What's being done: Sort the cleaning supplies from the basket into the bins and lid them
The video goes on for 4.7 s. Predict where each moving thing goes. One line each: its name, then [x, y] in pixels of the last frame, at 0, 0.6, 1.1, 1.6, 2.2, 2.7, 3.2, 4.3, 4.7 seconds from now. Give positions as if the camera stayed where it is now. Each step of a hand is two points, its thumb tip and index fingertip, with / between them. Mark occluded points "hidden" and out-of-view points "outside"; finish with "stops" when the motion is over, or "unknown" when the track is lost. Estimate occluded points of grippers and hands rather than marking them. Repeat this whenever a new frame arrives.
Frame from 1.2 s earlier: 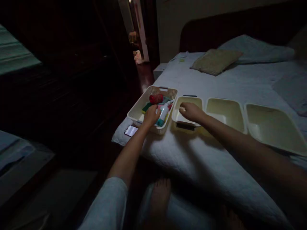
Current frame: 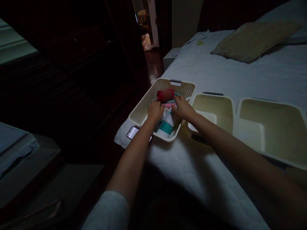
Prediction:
white bottle with teal label: [167, 123] [167, 123] [169, 124] [170, 123] [169, 121] [165, 119] [167, 109] [175, 108] [174, 110]
left hand: [163, 105]/[161, 105] [161, 105]/[161, 107] [161, 106]/[160, 108] [160, 106]/[160, 109] [158, 106]/[160, 107] [159, 107]/[160, 110] [165, 105]/[165, 110] [178, 121]/[169, 113] [177, 122]/[169, 114]
right hand: [173, 106]/[173, 100] [169, 107]/[174, 105] [167, 110]/[173, 106] [166, 110]/[171, 104] [165, 110]/[166, 109] [161, 111]/[166, 107] [170, 96]/[176, 92] [181, 93]/[180, 94] [181, 94]/[179, 94]

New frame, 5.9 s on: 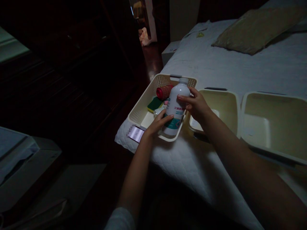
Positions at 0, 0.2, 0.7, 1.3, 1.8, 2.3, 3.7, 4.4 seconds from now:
left hand: [174, 115]/[174, 111] [176, 116]/[172, 108] [179, 121]/[171, 110] [175, 119]/[169, 112] [171, 117]/[170, 113] [171, 116]/[171, 113] [174, 116]/[169, 111] [173, 118]/[171, 113]
right hand: [176, 97]/[180, 89] [177, 96]/[183, 87] [177, 96]/[185, 90] [180, 94]/[180, 90] [178, 94]/[176, 93] [174, 98]/[175, 93] [179, 88]/[180, 89] [180, 92]/[175, 97]

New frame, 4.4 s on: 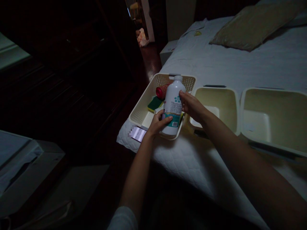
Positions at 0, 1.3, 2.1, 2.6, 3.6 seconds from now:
left hand: [173, 116]/[171, 112] [172, 114]/[166, 104] [179, 120]/[169, 109] [170, 114]/[168, 110] [165, 116]/[172, 114]
right hand: [179, 90]/[175, 96] [174, 95]/[181, 90] [173, 95]/[182, 89] [178, 87]/[178, 91] [178, 86]/[175, 92]

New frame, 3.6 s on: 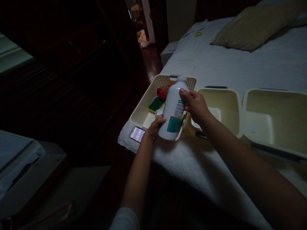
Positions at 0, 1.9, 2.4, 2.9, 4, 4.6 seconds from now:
white bottle with teal label: [174, 109] [175, 106] [185, 110] [199, 114] hidden outside
left hand: [166, 118]/[173, 116] [173, 117]/[174, 110] [179, 121]/[177, 113] [199, 136]/[188, 119] unknown
right hand: [179, 88]/[176, 93] [183, 83]/[177, 87] [191, 87]/[190, 89] [206, 91]/[205, 89] unknown

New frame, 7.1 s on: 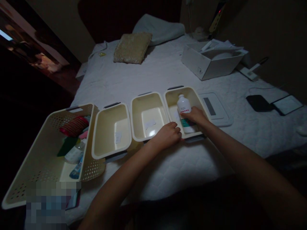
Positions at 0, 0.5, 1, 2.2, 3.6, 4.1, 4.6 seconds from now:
white bottle with teal label: [186, 114] [184, 116] [182, 116] [157, 146] stops
left hand: [183, 139]/[177, 137] [183, 138]/[177, 136] [184, 137]/[178, 134] [88, 151]/[92, 146] [63, 156]/[58, 153] [70, 144]/[66, 141] [73, 142]/[69, 139]
right hand: [181, 115]/[187, 114] [178, 116]/[183, 118] [179, 116]/[184, 113] [111, 142]/[112, 133] [73, 151]/[69, 144] [76, 142]/[76, 135] [76, 138]/[76, 128]

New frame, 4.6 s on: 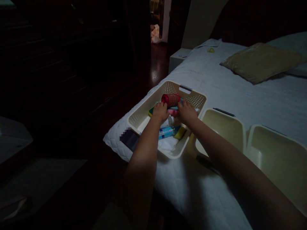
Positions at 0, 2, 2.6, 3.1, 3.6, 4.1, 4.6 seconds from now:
gray-green cleaning cloth: [183, 103] [177, 98] [171, 108] [172, 117] [175, 117] [168, 116] [168, 109]
right hand: [175, 111]/[179, 103] [192, 100]/[187, 93] [190, 114]/[186, 105] [185, 124]/[182, 115] [189, 124]/[186, 116] [199, 118]/[195, 112] [195, 115]/[192, 107]

